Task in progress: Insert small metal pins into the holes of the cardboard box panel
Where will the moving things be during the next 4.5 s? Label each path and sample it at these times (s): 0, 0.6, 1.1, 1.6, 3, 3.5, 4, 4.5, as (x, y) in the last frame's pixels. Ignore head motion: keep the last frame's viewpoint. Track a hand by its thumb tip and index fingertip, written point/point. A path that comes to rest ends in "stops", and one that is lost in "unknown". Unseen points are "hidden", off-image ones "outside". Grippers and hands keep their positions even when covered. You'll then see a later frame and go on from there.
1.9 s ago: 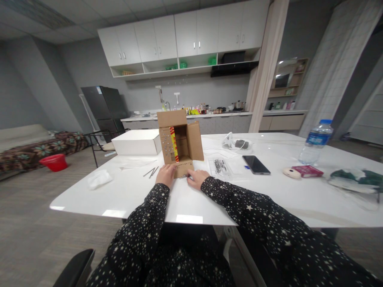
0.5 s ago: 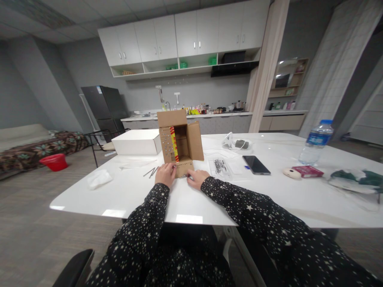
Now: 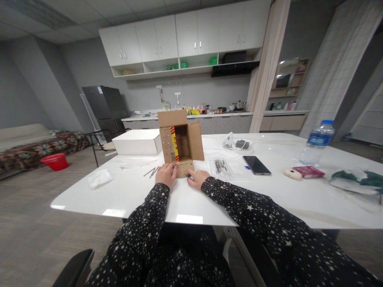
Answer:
left hand: (175, 168)/(176, 166) (174, 169)/(175, 167) (179, 171)/(180, 170) (184, 175)/(187, 173) (184, 176)/(187, 172) (185, 176)/(188, 171) stops

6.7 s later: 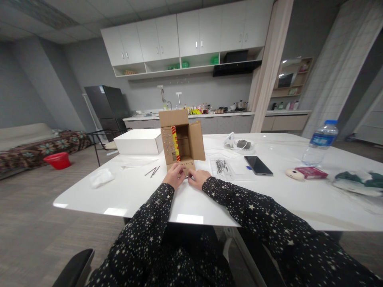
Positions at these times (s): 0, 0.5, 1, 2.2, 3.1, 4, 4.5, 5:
left hand: (182, 173)/(186, 169) (185, 176)/(190, 172) (188, 175)/(189, 173) (184, 172)/(185, 172) (175, 167)/(176, 167) stops

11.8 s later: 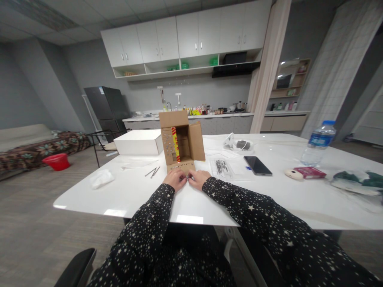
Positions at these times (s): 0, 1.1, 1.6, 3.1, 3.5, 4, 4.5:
left hand: (186, 179)/(185, 179) (183, 175)/(182, 176) (185, 179)/(183, 178) (183, 177)/(181, 179) (180, 173)/(179, 174) (177, 169)/(177, 169) (181, 173)/(181, 173)

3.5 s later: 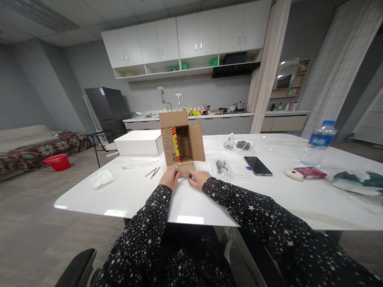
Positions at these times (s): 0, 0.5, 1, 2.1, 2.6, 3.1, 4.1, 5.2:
left hand: (180, 173)/(179, 175) (177, 169)/(177, 170) (181, 174)/(181, 173) (181, 174)/(182, 173) (180, 171)/(181, 170) (178, 170)/(178, 168) (176, 169)/(175, 169) (174, 168)/(174, 168)

